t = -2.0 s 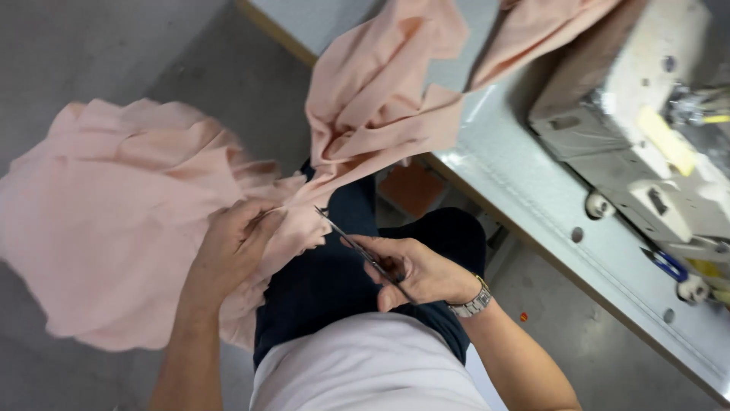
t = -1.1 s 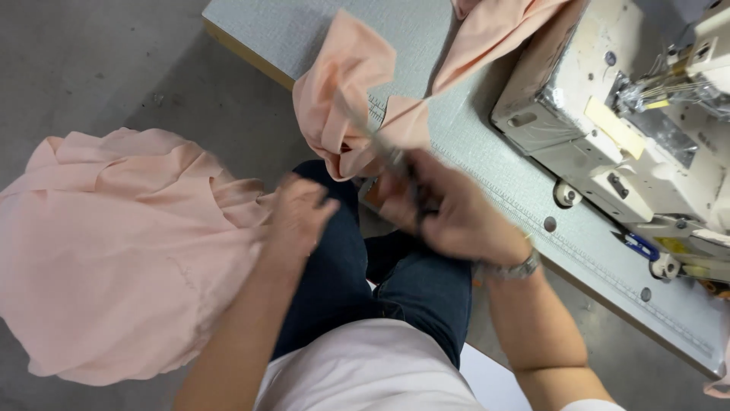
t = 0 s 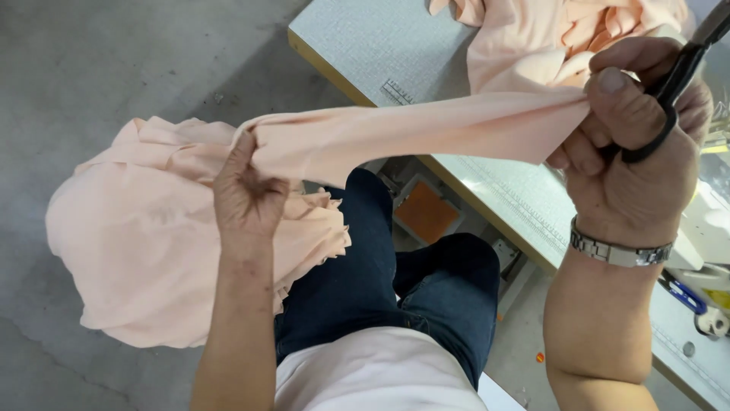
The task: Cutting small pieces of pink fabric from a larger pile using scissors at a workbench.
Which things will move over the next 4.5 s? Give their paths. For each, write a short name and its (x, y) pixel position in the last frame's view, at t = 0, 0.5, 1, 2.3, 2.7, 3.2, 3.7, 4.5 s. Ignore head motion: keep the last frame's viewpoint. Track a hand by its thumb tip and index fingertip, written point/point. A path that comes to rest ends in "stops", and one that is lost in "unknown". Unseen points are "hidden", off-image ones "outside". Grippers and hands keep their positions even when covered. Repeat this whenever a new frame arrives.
metal scissors with black handles: (688, 63) (604, 55) (658, 61) (363, 154) (326, 216) (334, 206) (381, 274) (448, 174)
pink fabric piece: (405, 131) (435, 120) (460, 140) (75, 194) (193, 243) (209, 221) (204, 225) (248, 216)
pink fabric piece: (525, 51) (525, 51) (525, 51) (457, 77) (470, 55) (454, 75) (465, 74) (478, 60)
left hand: (251, 137)/(253, 129) (373, 172)/(341, 133) (399, 187)/(394, 153) outside (230, 284)/(228, 263) (334, 232)/(341, 231) (322, 240)/(323, 242) (386, 196)/(334, 153)
right hand: (602, 75)/(598, 73) (539, 58)/(529, 46) (584, 85)/(572, 73) (349, 187)/(335, 178) (351, 246)/(340, 243) (358, 242)/(351, 227) (391, 297)/(340, 268) (438, 209)/(436, 185)

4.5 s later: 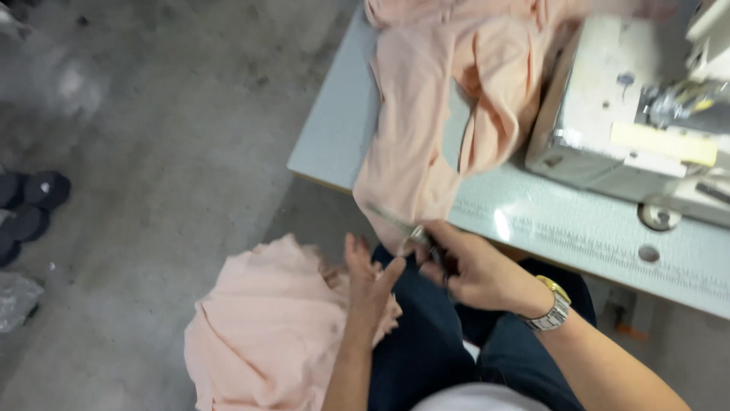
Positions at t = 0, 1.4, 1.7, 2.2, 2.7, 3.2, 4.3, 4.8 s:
metal scissors with black handles: (417, 234) (347, 286) (352, 286) (379, 315) (369, 318) (371, 320) (420, 142) (424, 101)
pink fabric piece: (408, 137) (260, 357) (250, 343) (244, 344) (251, 338) (260, 325) (242, 347) (242, 347)
pink fabric piece: (502, 97) (416, 169) (413, 173) (403, 181) (403, 181) (403, 181) (357, 204) (306, 244)
pink fabric piece: hidden hidden hidden hidden hidden hidden (445, 85) (389, 177)
left hand: (397, 260)/(350, 237) outside (345, 310)/(323, 278) (347, 304)/(348, 309) (346, 315)/(350, 321) (353, 314)/(352, 327) (288, 241)/(296, 231) (237, 247)/(249, 236)
right hand: (421, 266)/(410, 246) (360, 300)/(358, 295) (365, 309)/(349, 287) (389, 356)/(368, 311) (381, 354)/(354, 319) (388, 362)/(360, 315) (455, 170)/(452, 157) (407, 140)/(412, 140)

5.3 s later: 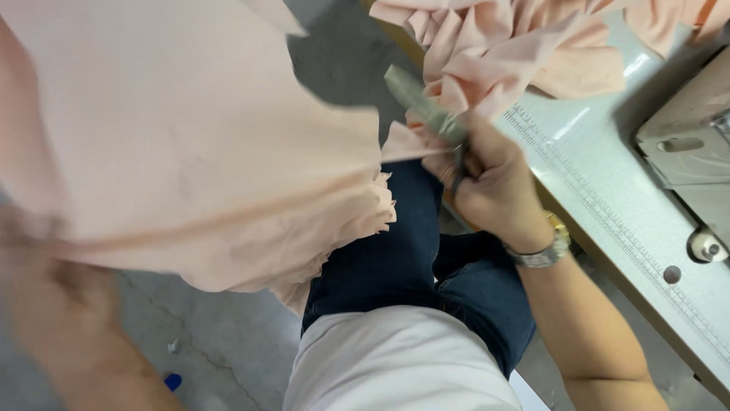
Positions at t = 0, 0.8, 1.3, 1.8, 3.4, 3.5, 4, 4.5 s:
metal scissors with black handles: (447, 123) (423, 231) (387, 210) (388, 210) (408, 142) (379, 163) (412, 187) (401, 209)
pink fabric piece: (188, 137) (226, 174) (227, 176) (237, 167) hidden hidden hidden hidden
pink fabric piece: (496, 63) (471, 76) (471, 76) (471, 76) (183, 147) (182, 163) (221, 183) (230, 177)
left hand: (120, 264)/(106, 230) (366, 194)/(364, 199) (367, 196)/(365, 202) (361, 203)/(358, 211) (47, 256)/(19, 235) (139, 267)/(100, 272) (373, 194)/(373, 189) (372, 194)/(376, 200)
right hand: (431, 156)/(433, 142) (409, 260)/(404, 200) (393, 253)/(367, 199) (398, 264)/(371, 206) (406, 178)/(405, 168) (412, 201)/(387, 188) (399, 235)/(405, 160) (401, 258)/(391, 199)

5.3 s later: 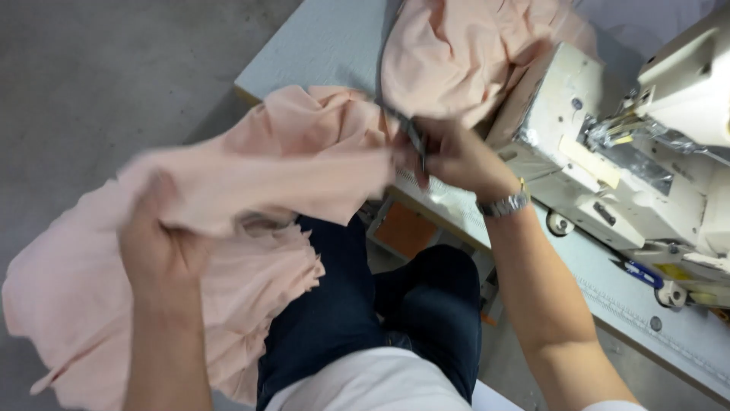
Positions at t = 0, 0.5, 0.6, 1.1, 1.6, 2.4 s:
metal scissors with black handles: (406, 128) (307, 214) (299, 235) (326, 249) (319, 264) (423, 94)
pink fabric piece: (274, 171) (83, 296) (106, 288) (140, 290) (134, 282) (148, 277)
pink fabric piece: (451, 57) (358, 135) (353, 142) (353, 141) (353, 141) (360, 124)
left hand: (167, 177)/(164, 165) outside outside (287, 256)/(299, 254) (291, 257)/(296, 257) (330, 190)/(325, 182)
right hand: (418, 164)/(397, 152) (311, 238)/(307, 236) (322, 257)/(302, 253) (337, 290)/(321, 236) (330, 308)/(308, 261) (435, 135)/(425, 94)

